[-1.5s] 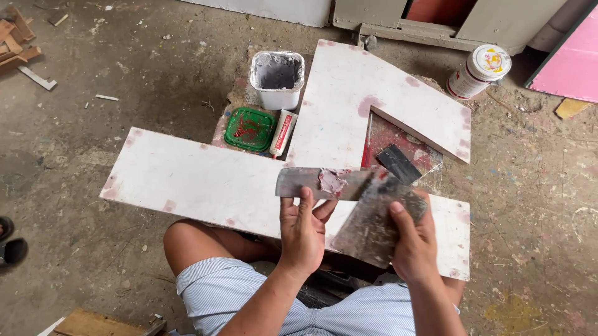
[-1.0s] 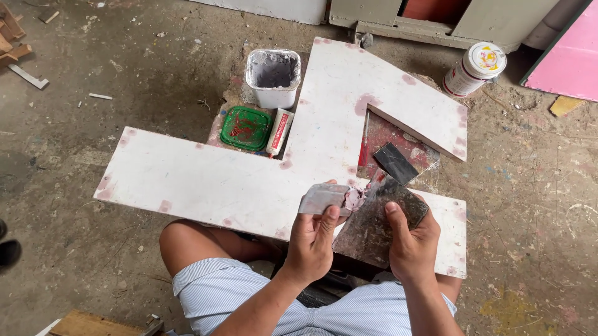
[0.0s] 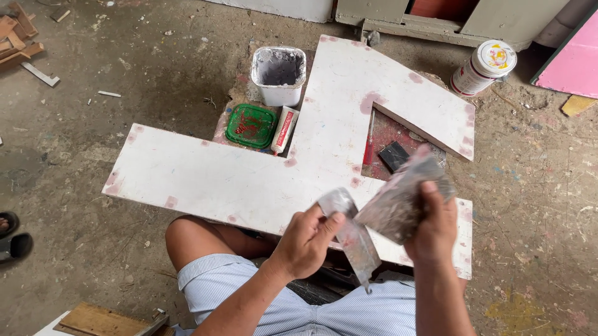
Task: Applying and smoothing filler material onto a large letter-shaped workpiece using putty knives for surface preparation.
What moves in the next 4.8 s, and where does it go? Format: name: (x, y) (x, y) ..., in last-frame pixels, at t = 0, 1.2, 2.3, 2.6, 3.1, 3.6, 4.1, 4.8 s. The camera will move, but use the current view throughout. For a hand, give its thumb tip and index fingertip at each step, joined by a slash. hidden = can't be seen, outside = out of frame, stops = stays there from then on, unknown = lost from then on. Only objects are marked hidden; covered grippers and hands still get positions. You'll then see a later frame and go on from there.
long narrow metal putty blade: (351, 235) (310, 200) (308, 198) (309, 197) (308, 197) (311, 205) (310, 197) (313, 201)
wide rectangular metal scraper: (404, 198) (346, 221) (344, 206) (346, 212) (340, 218) (354, 211) (349, 217) (347, 218)
left hand: (335, 213)/(340, 224) (292, 182)/(297, 187) (287, 180)/(294, 187) (286, 179)/(293, 188) (286, 177)/(291, 189) (289, 187)/(296, 198) (288, 180)/(296, 191) (288, 177)/(293, 197)
right hand: (428, 187)/(425, 171) (346, 227)/(330, 201) (345, 220)/(328, 196) (345, 220)/(324, 196) (346, 232)/(320, 208) (358, 226)/(341, 198) (352, 238)/(321, 216) (357, 227)/(335, 204)

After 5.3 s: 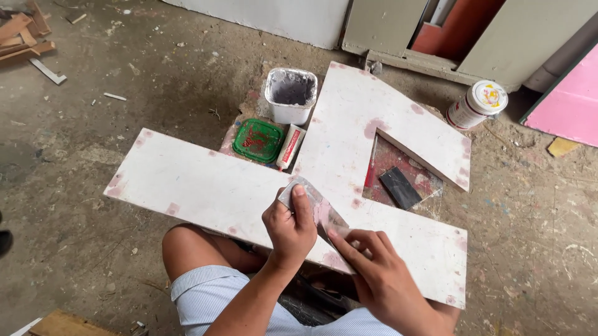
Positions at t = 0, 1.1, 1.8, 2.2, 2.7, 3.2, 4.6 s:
long narrow metal putty blade: (320, 211) (320, 220) (330, 223) (319, 215) (380, 256) (342, 223) (357, 217)
wide rectangular metal scraper: (348, 241) (371, 227) (391, 219) (375, 267) (383, 224) (406, 230) (391, 230)
left hand: (299, 191)/(303, 205) (290, 178)/(290, 206) (301, 183)/(301, 211) (284, 179)/(283, 207) (360, 192)/(371, 223) (314, 183)/(314, 212) (344, 219)/(346, 216)
right hand: (355, 258)/(334, 229) (363, 254)/(349, 224) (413, 227)/(394, 204) (384, 243)/(363, 242) (390, 208)/(377, 209) (414, 233)/(396, 225) (402, 217)/(411, 207)

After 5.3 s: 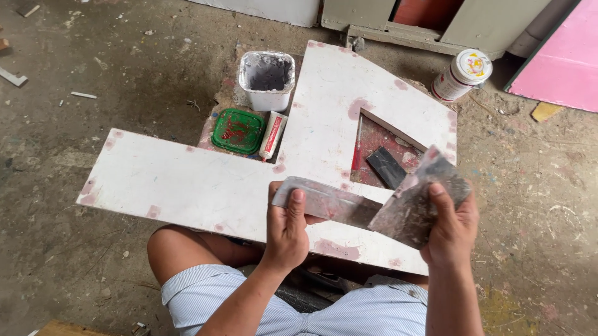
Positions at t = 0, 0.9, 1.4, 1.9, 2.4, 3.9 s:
long narrow metal putty blade: (329, 203) (293, 235) (300, 274) (296, 226) (288, 214) (287, 191)
wide rectangular metal scraper: (419, 199) (365, 183) (331, 238) (320, 273) (346, 270) (328, 210)
left hand: (296, 195)/(303, 195) (319, 192)/(337, 194) (332, 193)/(337, 219) (308, 201)/(308, 190) (266, 173)/(274, 184) (260, 180)/(265, 179)
right hand: (437, 187)/(443, 184) (374, 170)/(376, 162) (330, 218)/(343, 204) (321, 256)/(323, 240) (350, 255)/(337, 243) (331, 217)/(316, 189)

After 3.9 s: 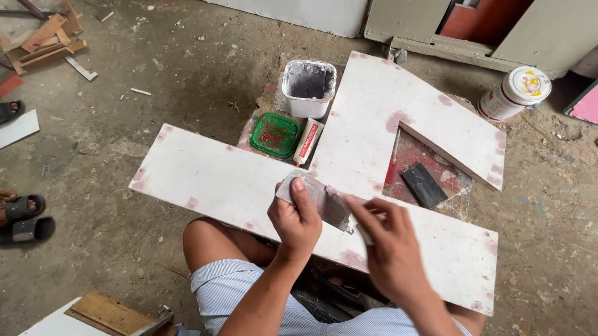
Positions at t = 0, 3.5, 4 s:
long narrow metal putty blade: (320, 199) (294, 191) (307, 203)
wide rectangular metal scraper: (360, 222) (348, 174) (376, 207)
left hand: (296, 186)/(300, 185) (262, 164)/(282, 168) (255, 165)/(271, 169)
right hand: (361, 229)/(349, 200) (356, 199)/(343, 178) (367, 230)/(349, 201)

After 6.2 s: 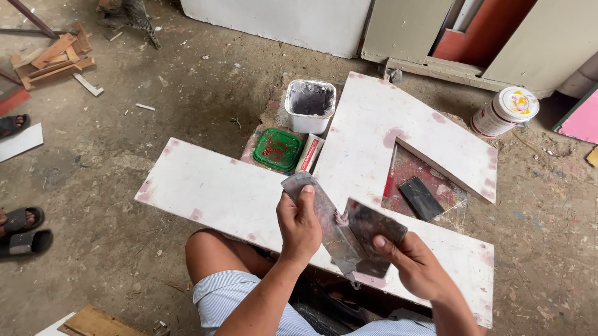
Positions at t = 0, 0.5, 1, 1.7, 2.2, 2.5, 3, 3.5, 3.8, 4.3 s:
long narrow metal putty blade: (327, 222) (330, 202) (354, 239) (330, 235) (333, 220) (330, 221) (391, 285) (381, 265) (345, 231) (321, 198)
wide rectangular metal scraper: (372, 237) (400, 229) (396, 216) (392, 226) (392, 216) (373, 241) (426, 242) (389, 242) (403, 246) (428, 264)
left hand: (306, 187)/(308, 205) (302, 190)/(303, 177) (343, 212)/(344, 225) (320, 197)/(336, 207) (313, 187)/(312, 219) (307, 187)/(308, 220) (380, 230)/(385, 262) (352, 212)/(363, 238) (316, 198)/(315, 229) (304, 195)/(309, 189)
right hand: (379, 241)/(362, 238) (407, 226)/(403, 218) (404, 208)/(405, 207) (399, 213)/(395, 202) (400, 225)/(397, 204) (377, 241)/(374, 251) (420, 214)/(407, 221) (401, 233)/(383, 248) (414, 252)/(413, 249) (446, 255)/(441, 237)

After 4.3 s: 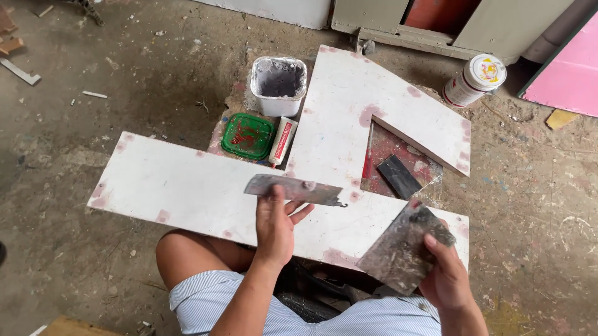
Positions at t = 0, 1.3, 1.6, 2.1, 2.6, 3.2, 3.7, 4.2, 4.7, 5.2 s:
long narrow metal putty blade: (294, 189) (342, 217) (321, 186) (331, 153) (330, 150) stops
wide rectangular metal scraper: (406, 247) (391, 246) (436, 229) (424, 134) (375, 54) (372, 58) (366, 61) (373, 55) (368, 58) (383, 45)
left hand: (274, 189)/(280, 181) (333, 221)/(340, 213) (315, 167)/(318, 173) (335, 134)/(339, 139) (337, 131)/(340, 136) stops
right hand: (424, 237)/(418, 218) (394, 216)/(386, 216) (456, 214)/(447, 183) (422, 132)/(421, 119) (382, 57)/(375, 55) (380, 61)/(375, 62) (375, 64)/(367, 62) (383, 58)/(377, 59) (374, 61)/(368, 58) (386, 51)/(380, 56)

